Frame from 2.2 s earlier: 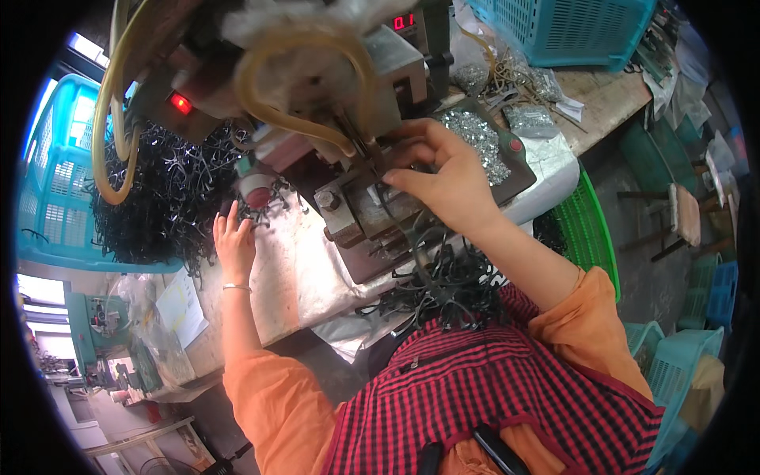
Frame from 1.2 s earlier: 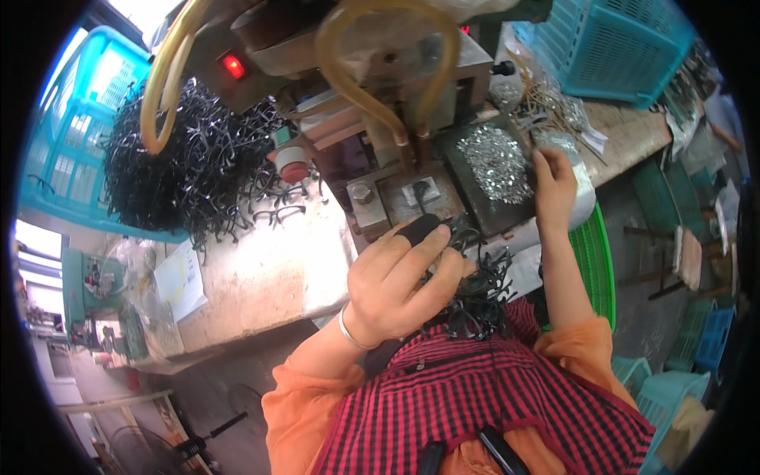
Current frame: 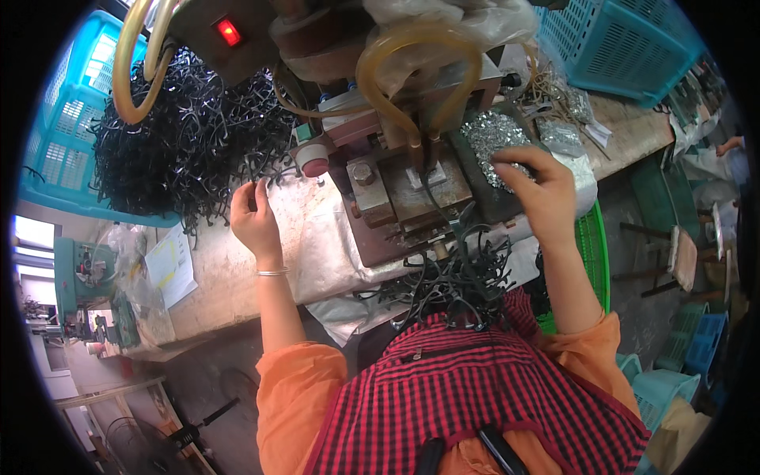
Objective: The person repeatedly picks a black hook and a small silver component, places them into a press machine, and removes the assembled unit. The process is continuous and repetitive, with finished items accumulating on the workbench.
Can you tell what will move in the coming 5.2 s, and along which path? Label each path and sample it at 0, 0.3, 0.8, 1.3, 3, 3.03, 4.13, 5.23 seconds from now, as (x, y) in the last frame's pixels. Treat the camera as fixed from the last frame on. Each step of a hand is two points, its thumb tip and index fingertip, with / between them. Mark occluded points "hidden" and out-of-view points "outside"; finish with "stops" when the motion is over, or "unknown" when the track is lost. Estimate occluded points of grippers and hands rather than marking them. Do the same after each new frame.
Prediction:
black eyeglass frame: hidden (263, 198) (364, 240) (455, 221) hidden hidden hidden hidden
left hand: (259, 185)/(258, 188) (264, 192)/(263, 189) (392, 232)/(391, 226) (442, 241)/(466, 233) (291, 163)/(295, 152) (284, 158)/(287, 147) (465, 244)/(469, 235) (227, 174)/(232, 175)
right hand: (500, 169)/(498, 156) (435, 159)/(442, 123) (470, 172)/(472, 137) (495, 161)/(498, 155) (432, 157)/(435, 114) (433, 161)/(436, 116) (494, 152)/(492, 144) (463, 158)/(463, 137)

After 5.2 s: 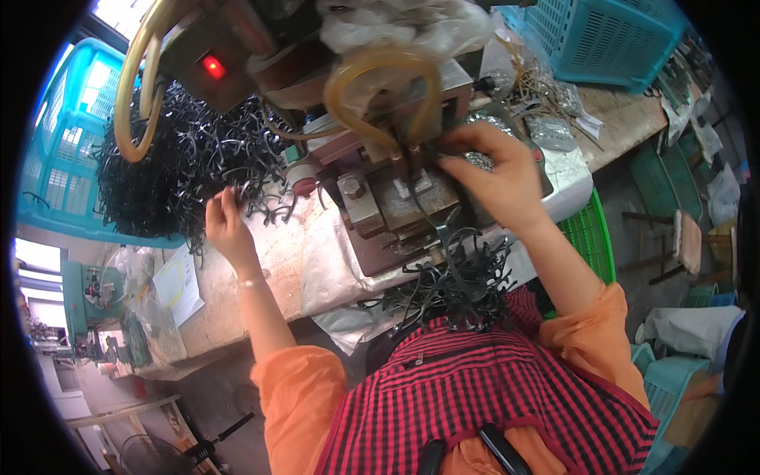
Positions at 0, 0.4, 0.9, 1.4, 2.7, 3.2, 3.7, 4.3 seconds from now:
black eyeglass frame: (234, 197) (260, 182) (444, 227) (447, 216) (452, 231) hidden hidden hidden
black eyeglass frame: hidden hidden hidden hidden hidden (270, 180) (448, 266) (473, 227)
left hand: (231, 190)/(236, 191) (267, 180)/(243, 175) (460, 244)/(455, 239) (459, 250)/(451, 242) (249, 222)/(242, 220) (267, 185)/(266, 186) (411, 248)/(417, 236) (445, 209)/(472, 206)
right hand: (452, 164)/(451, 143) (415, 171)/(421, 129) (501, 160)/(505, 151) (502, 142)/(501, 135) (424, 167)/(427, 125) (487, 161)/(485, 133) (513, 171)/(517, 163) (503, 151)/(505, 144)

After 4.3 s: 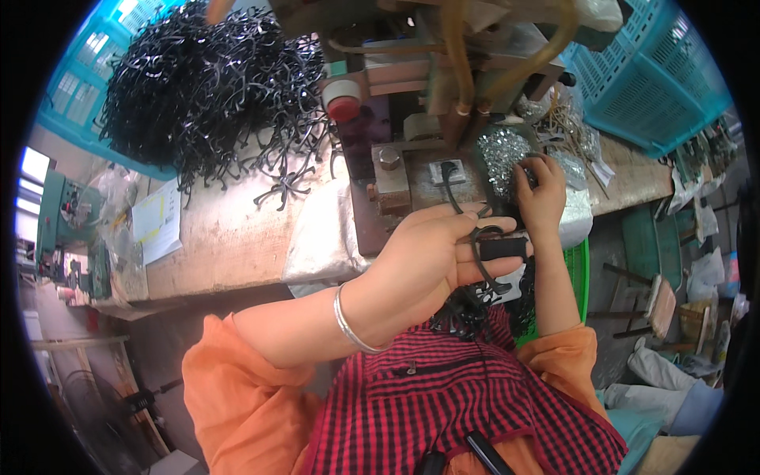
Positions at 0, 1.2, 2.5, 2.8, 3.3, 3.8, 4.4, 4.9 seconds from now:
black eyeglass frame: (477, 235) (495, 231) hidden hidden hidden hidden hidden hidden
black eyeglass frame: hidden hidden hidden hidden (279, 179) (280, 180) (316, 200) (465, 217)
left hand: (472, 208)/(492, 213) (268, 168)/(268, 164) (469, 240)/(473, 238) (465, 249)/(476, 244) (279, 166)/(267, 168) (279, 166)/(280, 164) (360, 190)/(354, 179) (462, 249)/(478, 242)
right hand: (520, 171)/(524, 165) (537, 203)/(537, 193) (522, 171)/(528, 166) (518, 169)/(520, 162) (515, 168)/(515, 160) (486, 171)/(488, 154) (474, 180)/(482, 143) (510, 180)/(517, 172)

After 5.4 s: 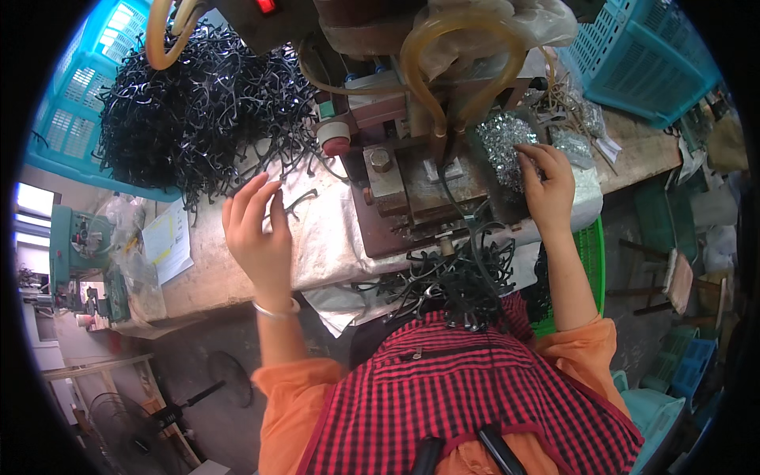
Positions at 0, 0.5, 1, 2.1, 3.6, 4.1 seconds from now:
black eyeglass frame: (291, 208) (268, 201) (287, 188) (474, 227) hidden hidden
black eyeglass frame: hidden hidden hidden hidden (259, 147) (465, 218)
left hand: (280, 200)/(279, 189) (272, 208)/(268, 204) (258, 189)/(274, 170) (458, 205)/(493, 211) (272, 132)/(259, 115) (444, 251)/(466, 240)
right hand: (523, 158)/(522, 150) (534, 181)/(531, 170) (448, 157)/(458, 113) (497, 159)/(499, 145) (440, 159)/(451, 122) (517, 168)/(522, 158)

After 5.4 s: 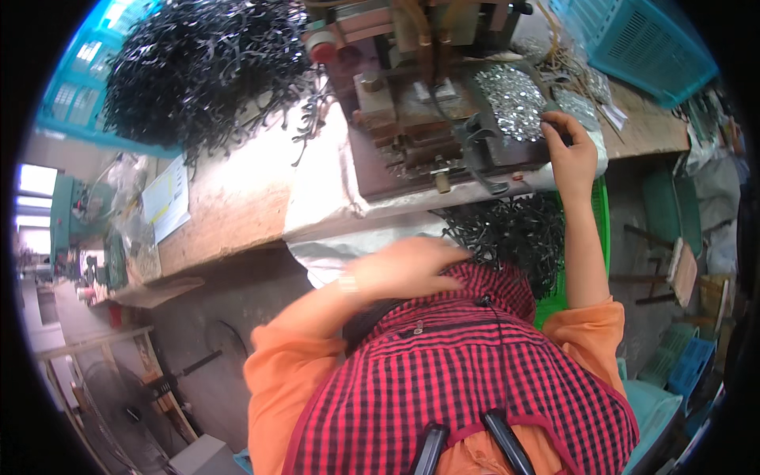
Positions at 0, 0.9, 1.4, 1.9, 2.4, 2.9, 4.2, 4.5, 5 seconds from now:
black eyeglass frame: hidden (216, 100) (267, 32) (293, 2) (289, 59) outside (339, 116) (461, 147) (447, 154)
left hand: (454, 278)/(459, 242) (201, 105)/(207, 98) (254, 15)/(257, 13) outside (273, 55)/(272, 44) (257, 20)/(272, 4) (381, 99)/(363, 92) (472, 149)/(474, 140) (432, 156)/(442, 140)
right hand: (548, 127)/(547, 118) (435, 75)/(448, 44) (439, 86)/(447, 59) (447, 77)/(462, 29) (452, 75)/(462, 47) (459, 49)/(457, 36) (456, 94)/(457, 48) (563, 88)/(572, 74) (475, 216)/(476, 208)

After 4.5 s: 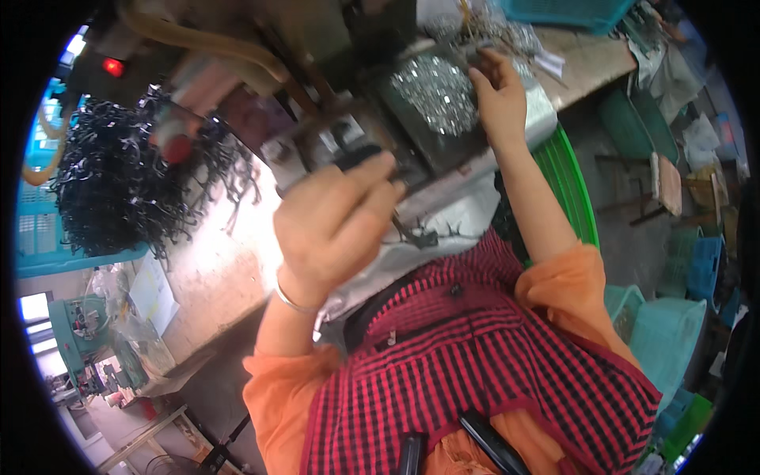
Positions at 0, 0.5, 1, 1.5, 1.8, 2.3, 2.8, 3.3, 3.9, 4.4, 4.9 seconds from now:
black eyeglass frame: hidden hidden hidden hidden (227, 183) (162, 177) (369, 179) (378, 164) (382, 185) (382, 185) hidden
left hand: (390, 191)/(387, 187) (356, 209)/(355, 198) (181, 256)/(174, 247) (222, 207)/(220, 200) (232, 199)/(232, 191) (165, 173)/(142, 174) (373, 212)/(379, 200) (395, 212)/(390, 203) (226, 159)/(185, 153) (252, 184)/(240, 184) (238, 196)/(228, 197)
right hand: (475, 65)/(481, 46) (436, 213)/(435, 205) (436, 212)/(430, 200) (453, 198)/(450, 188) (340, 128)/(341, 92) (333, 132)/(337, 89) (462, 123)/(466, 116) (459, 88)/(453, 82) (456, 110)/(453, 100) (361, 114)/(360, 75) (339, 123)/(345, 71)

